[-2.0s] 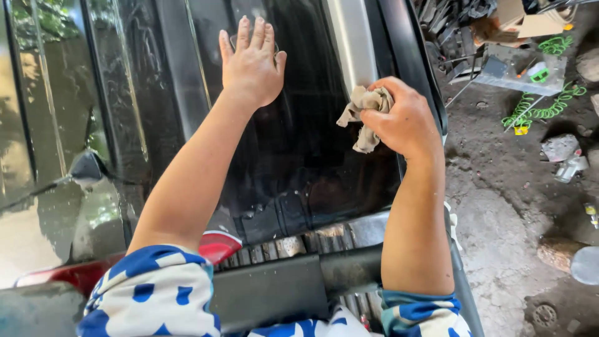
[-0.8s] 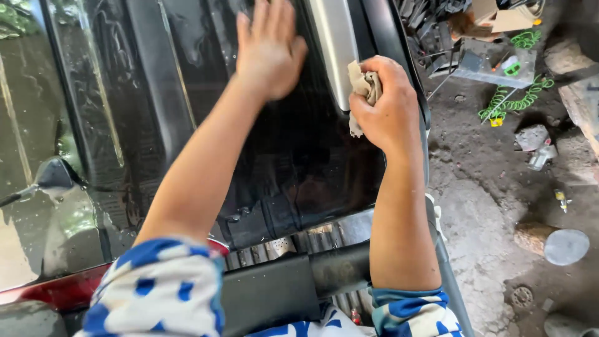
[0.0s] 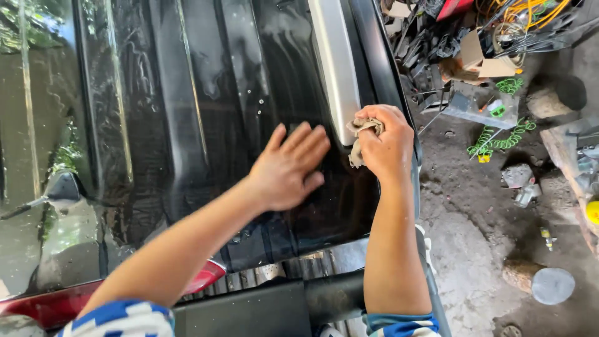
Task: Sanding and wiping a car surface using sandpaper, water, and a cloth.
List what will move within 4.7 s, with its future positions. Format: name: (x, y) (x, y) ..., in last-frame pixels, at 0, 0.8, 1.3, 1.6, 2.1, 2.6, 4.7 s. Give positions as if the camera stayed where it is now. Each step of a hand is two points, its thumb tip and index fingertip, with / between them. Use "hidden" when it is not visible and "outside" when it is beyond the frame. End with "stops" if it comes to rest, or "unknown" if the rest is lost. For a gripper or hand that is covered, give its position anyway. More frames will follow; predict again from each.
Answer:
beige cloth: (363, 136) (357, 131) (197, 199) outside outside outside (285, 27)
dark sandpaper sheet: hidden (222, 118) hidden hidden hidden hidden (286, 116)
left hand: (318, 167)/(321, 127) (263, 142)/(247, 111) (248, 240)/(230, 210) (237, 250)/(232, 222) (227, 219)/(214, 199) (248, 213)/(234, 201) (309, 140)/(309, 106)
right hand: (367, 125)/(363, 113) (355, 127)/(357, 116) (200, 199)/(197, 177) outside outside outside outside/(295, 6)

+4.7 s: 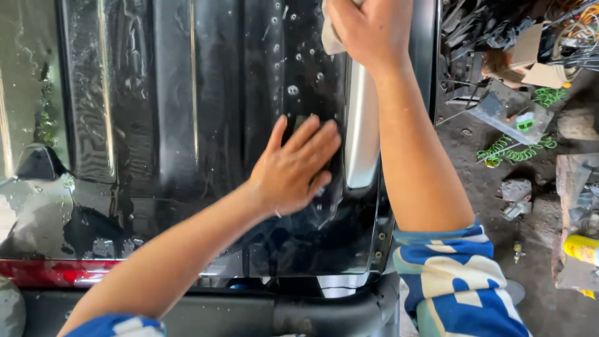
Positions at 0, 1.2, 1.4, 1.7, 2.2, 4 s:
beige cloth: (333, 30) outside outside outside outside (424, 4)
dark sandpaper sheet: (307, 136) hidden hidden (322, 91) hidden hidden
left hand: (328, 170)/(336, 130) (338, 87)/(352, 40) outside (336, 122)/(341, 74) (352, 77)/(356, 30) (352, 27)/outside
right hand: outside/(353, 6) outside outside outside outside outside

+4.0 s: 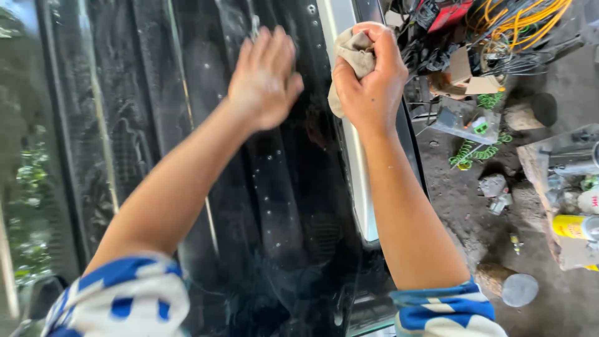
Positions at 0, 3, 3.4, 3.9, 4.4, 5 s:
beige cloth: (350, 62) (353, 78) (365, 91) (314, 163) (318, 183) (315, 180)
left hand: (300, 82)/(288, 40) (328, 23)/outside (342, 19)/(353, 14) (344, 72)/(348, 61) (341, 97)/(345, 91) (357, 120)/(363, 123)
right hand: (345, 57)/(357, 34) (353, 73)/(365, 51) (365, 85)/(380, 67) (307, 156)/(329, 132) (307, 178)/(340, 157) (307, 177)/(338, 156)

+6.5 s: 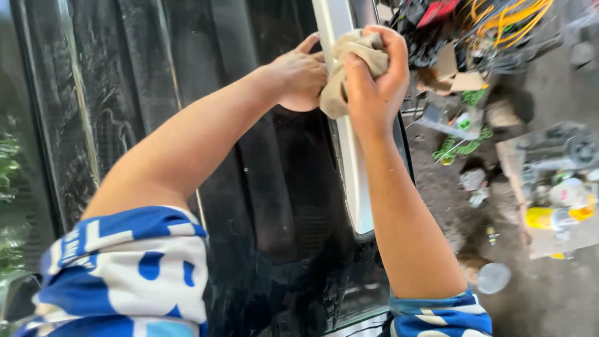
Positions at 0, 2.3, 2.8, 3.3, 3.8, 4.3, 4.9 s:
beige cloth: (352, 66) hidden (358, 48) (357, 45) (355, 37) (369, 46) (347, 75)
dark sandpaper sheet: hidden (313, 136) (313, 116) hidden hidden hidden hidden
left hand: (320, 97)/(330, 89) (318, 160)/(333, 131) (330, 131)/(333, 90) (328, 69)/(329, 38) (341, 64)/(343, 31) unknown

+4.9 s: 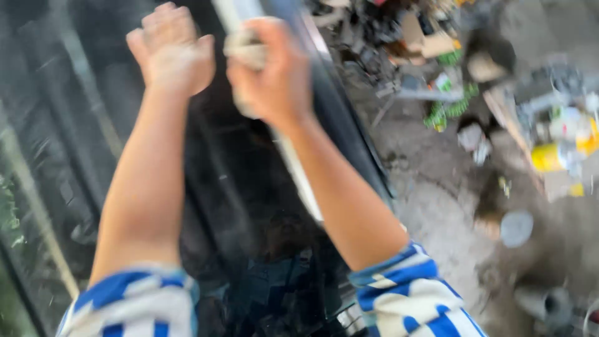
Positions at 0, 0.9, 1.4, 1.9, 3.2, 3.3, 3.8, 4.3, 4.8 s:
beige cloth: (243, 58) (251, 55) (244, 42) (237, 45) (218, 31) (206, 53) (100, 93) outside outside
dark sandpaper sheet: hidden (251, 184) hidden hidden hidden hidden hidden (181, 220) (209, 221)
left hand: (209, 43)/(182, 8) (275, 184)/(254, 147) (237, 103)/(209, 67) (218, 59)/(196, 25) (258, 156)/(239, 119) (262, 199)/(247, 160) (218, 189)/(207, 152) (124, 211)/(121, 196) (51, 202)/(15, 169)
right hand: (239, 52)/(249, 23) (240, 44)/(248, 19) (233, 30)/(237, 9) (226, 33)/(227, 11) (213, 18)/(208, 6) (194, 42)/(189, 29) (99, 78)/(116, 56) (182, 213)/(181, 188) (202, 242)/(197, 194)

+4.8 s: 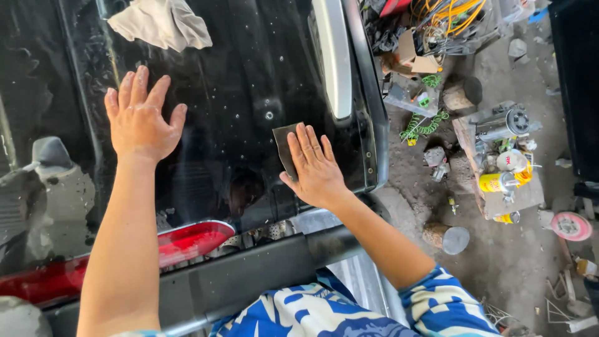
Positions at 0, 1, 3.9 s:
dark sandpaper sheet: (294, 150) (302, 76) hidden
right hand: (282, 167)/(293, 126) (281, 84)/(305, 57) (272, 80)/(283, 52)

